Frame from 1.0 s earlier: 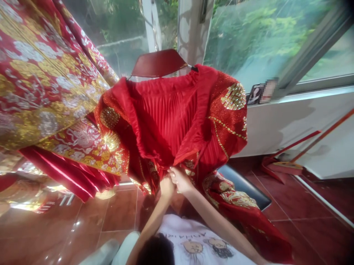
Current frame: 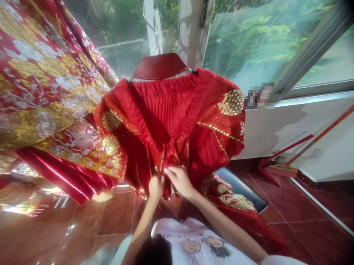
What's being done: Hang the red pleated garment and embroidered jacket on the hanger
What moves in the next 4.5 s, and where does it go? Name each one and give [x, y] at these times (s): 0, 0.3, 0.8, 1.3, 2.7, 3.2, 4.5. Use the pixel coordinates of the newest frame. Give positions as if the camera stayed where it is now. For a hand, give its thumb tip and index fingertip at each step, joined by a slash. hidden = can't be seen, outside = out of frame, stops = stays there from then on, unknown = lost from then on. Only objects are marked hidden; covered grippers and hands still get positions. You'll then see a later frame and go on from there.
red pleated skirt: [171, 144] [173, 140] [171, 140] [170, 141] [169, 143] [170, 141] [172, 151]
left hand: [162, 174]/[164, 177] [162, 163]/[168, 164] [155, 167]/[154, 162] [169, 178]/[171, 178] [161, 168]/[159, 165] [146, 178]/[151, 175] [136, 159]/[141, 157]
right hand: [164, 167]/[167, 177] [164, 169]/[168, 172] [164, 160]/[165, 166] [167, 170]/[166, 174] [166, 174]/[165, 180] [170, 173]/[172, 181] [195, 157]/[189, 152]

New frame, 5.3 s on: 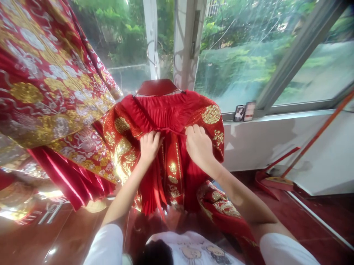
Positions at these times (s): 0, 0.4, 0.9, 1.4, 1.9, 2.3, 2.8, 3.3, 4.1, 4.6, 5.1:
left hand: [163, 139]/[161, 135] [156, 137]/[159, 137] [159, 131]/[156, 129] [142, 132]/[143, 131] [162, 116]/[160, 119] [161, 120]/[161, 121] [153, 125]/[152, 127] [155, 119]/[152, 120] [126, 99]/[122, 110] [114, 108]/[113, 122] [113, 107]/[113, 113]
right hand: [191, 136]/[186, 136] [169, 131]/[168, 134] [174, 124]/[177, 127] [189, 127]/[187, 121] [164, 114]/[163, 104] [167, 118]/[159, 103] [178, 119]/[172, 110] [177, 114]/[174, 110] [193, 90]/[205, 98] [194, 97]/[197, 105] [196, 98]/[195, 102]

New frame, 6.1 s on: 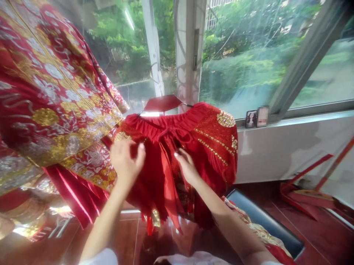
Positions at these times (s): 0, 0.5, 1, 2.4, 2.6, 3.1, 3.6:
left hand: [141, 142]/[136, 141] [158, 151]/[161, 153] [164, 172]/[165, 174] [144, 140]/[147, 149] [154, 143]/[152, 155] [133, 120]/[132, 119] [134, 119]/[127, 131]
right hand: [173, 153]/[171, 154] [169, 161]/[166, 160] unknown

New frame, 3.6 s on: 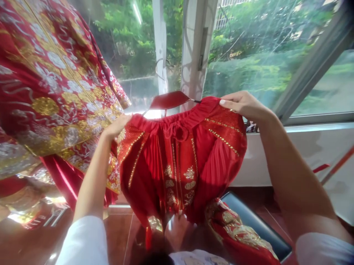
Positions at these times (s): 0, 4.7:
red pleated skirt: [180, 160] [190, 163]
red jacket with gold embroidery: [238, 232] [118, 147]
left hand: [135, 115]/[127, 126] [146, 134]/[141, 131]

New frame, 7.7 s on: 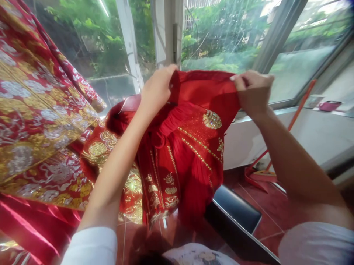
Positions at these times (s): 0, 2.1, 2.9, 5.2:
red jacket with gold embroidery: [160, 118] [158, 152] [154, 153] [165, 159]
right hand: [236, 80]/[236, 89] [197, 180]/[188, 177] [163, 86]/[163, 96] [178, 106]/[183, 108]

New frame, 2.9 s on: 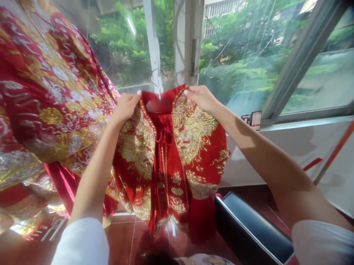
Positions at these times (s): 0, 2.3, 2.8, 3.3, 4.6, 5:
red jacket with gold embroidery: [169, 147] [178, 153] [172, 155] [174, 155] [170, 152] [170, 150]
left hand: [142, 93]/[130, 106] [144, 117]/[144, 115] [144, 103]/[139, 114] [148, 112]/[148, 116] [160, 175]/[149, 167] [149, 177]/[149, 178]
right hand: [180, 91]/[179, 99] [192, 107]/[197, 109] [194, 104]/[201, 111] [198, 107]/[201, 116] [196, 164]/[199, 153] [202, 168]/[201, 160]

